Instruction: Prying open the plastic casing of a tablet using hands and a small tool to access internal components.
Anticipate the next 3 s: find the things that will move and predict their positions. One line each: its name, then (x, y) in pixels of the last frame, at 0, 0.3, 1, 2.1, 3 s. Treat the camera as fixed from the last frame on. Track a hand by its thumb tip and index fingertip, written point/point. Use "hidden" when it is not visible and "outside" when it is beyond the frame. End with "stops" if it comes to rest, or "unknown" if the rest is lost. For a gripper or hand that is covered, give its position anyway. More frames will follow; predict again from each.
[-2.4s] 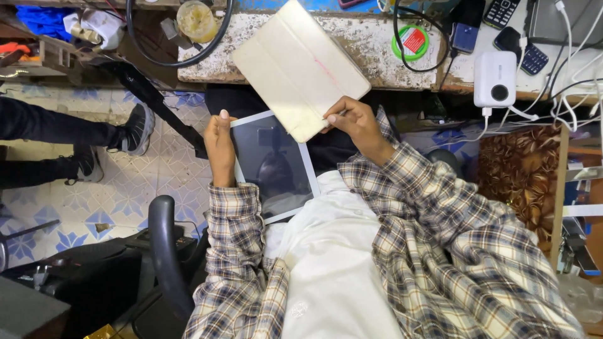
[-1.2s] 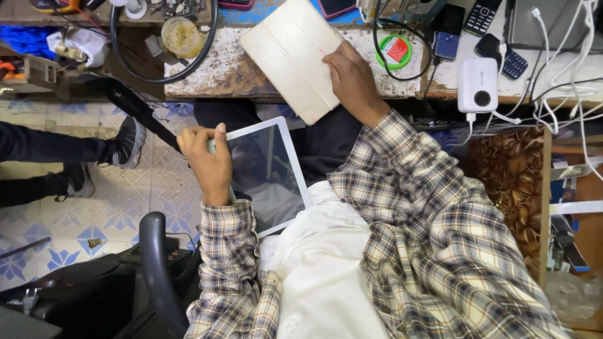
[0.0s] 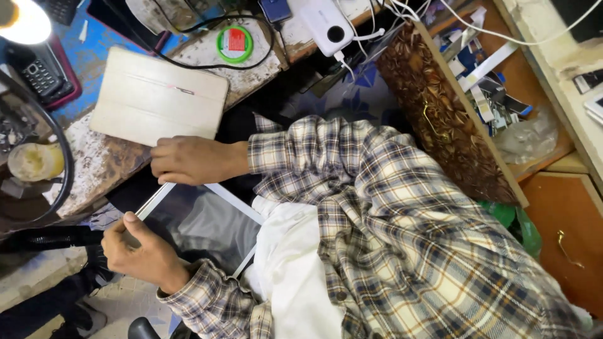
tablet screen assembly with circuit board: (200, 226) (201, 227) (197, 226) (175, 244) (182, 241)
left hand: (125, 215)/(132, 221) (122, 220)/(136, 225) (134, 214)/(140, 221) (82, 255)/(121, 232) (93, 251)/(123, 234)
right hand: (159, 182)/(162, 179) (163, 185)/(167, 190) (186, 164)/(181, 180) (172, 178)/(161, 191) (173, 176)/(167, 189)

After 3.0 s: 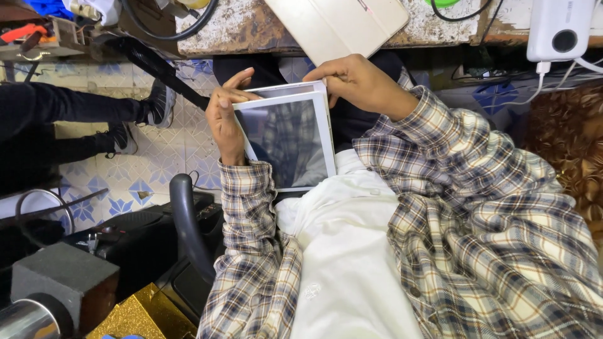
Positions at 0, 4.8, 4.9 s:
tablet screen assembly with circuit board: (285, 142) (265, 146) (261, 148)
left hand: (223, 98)/(245, 100) (213, 99)/(219, 110) (207, 103)/(216, 112)
right hand: (318, 80)/(302, 86) outside (149, 54)/(172, 42)

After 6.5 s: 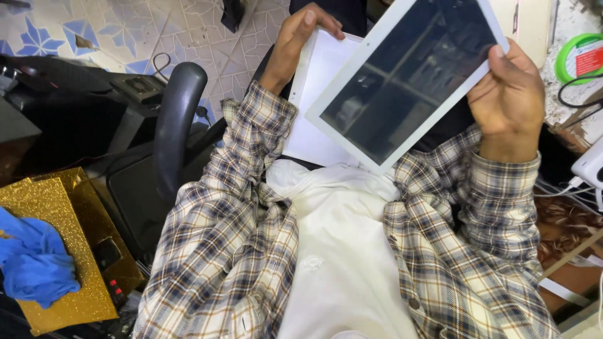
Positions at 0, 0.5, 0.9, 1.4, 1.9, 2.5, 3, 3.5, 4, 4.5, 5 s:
tablet screen assembly with circuit board: (407, 75) (512, 80) (493, 71) (430, 81) (319, 147) (330, 147) (334, 138) (402, 121) (454, 130) (449, 146) (454, 105)
white plastic tablet back casing: (325, 99) (333, 95) (335, 95) (364, 122) stops
left hand: (313, 15)/(336, 34) (323, 20)/(332, 19) (323, 10)/(324, 10) (317, 25)/(340, 55) (293, 27)/(307, 49) (279, 64)/(290, 76) (287, 54)/(297, 61) (333, 63)/(355, 31) (392, 103)/(405, 95) (400, 119)/(405, 111) (377, 87)/(376, 74)
right hand: (492, 52)/(489, 35) (582, 64)/(576, 44) (562, 70)/(568, 73) (509, 143)/(521, 131) (354, 232)/(346, 231) (346, 233)/(364, 225) (356, 211)/(377, 194) (473, 150)/(467, 127) (524, 150)/(500, 119) (565, 160)/(519, 121) (582, 189)/(514, 126)

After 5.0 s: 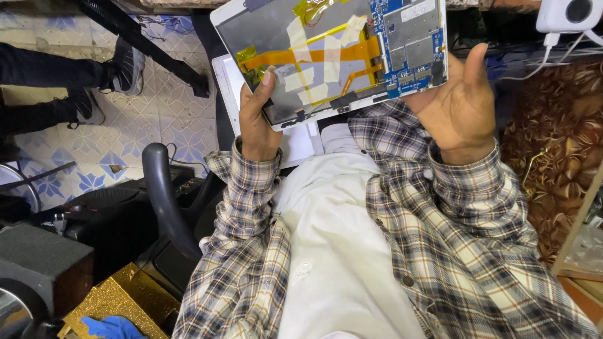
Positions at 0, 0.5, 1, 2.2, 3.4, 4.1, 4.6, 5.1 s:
tablet screen assembly with circuit board: (334, 49) (353, 51) (401, 45) (343, 117) (391, 70) (352, 64) outside outside
white plastic tablet back casing: (264, 113) (264, 113) (264, 113) (264, 113) (243, 78) outside outside outside
left hand: (270, 75)/(270, 65) (290, 97)/(281, 73) (302, 128)/(324, 93) (307, 81)/(317, 63) (231, 97)/(229, 97) (225, 13)/(222, 12) outside outside
right hand: (484, 49)/(406, 31) (430, 85)/(450, 89) (507, 27)/(517, 5) (388, 74)/(378, 53) (439, 32)/(439, 28) (413, 12)/(403, 5) outside outside

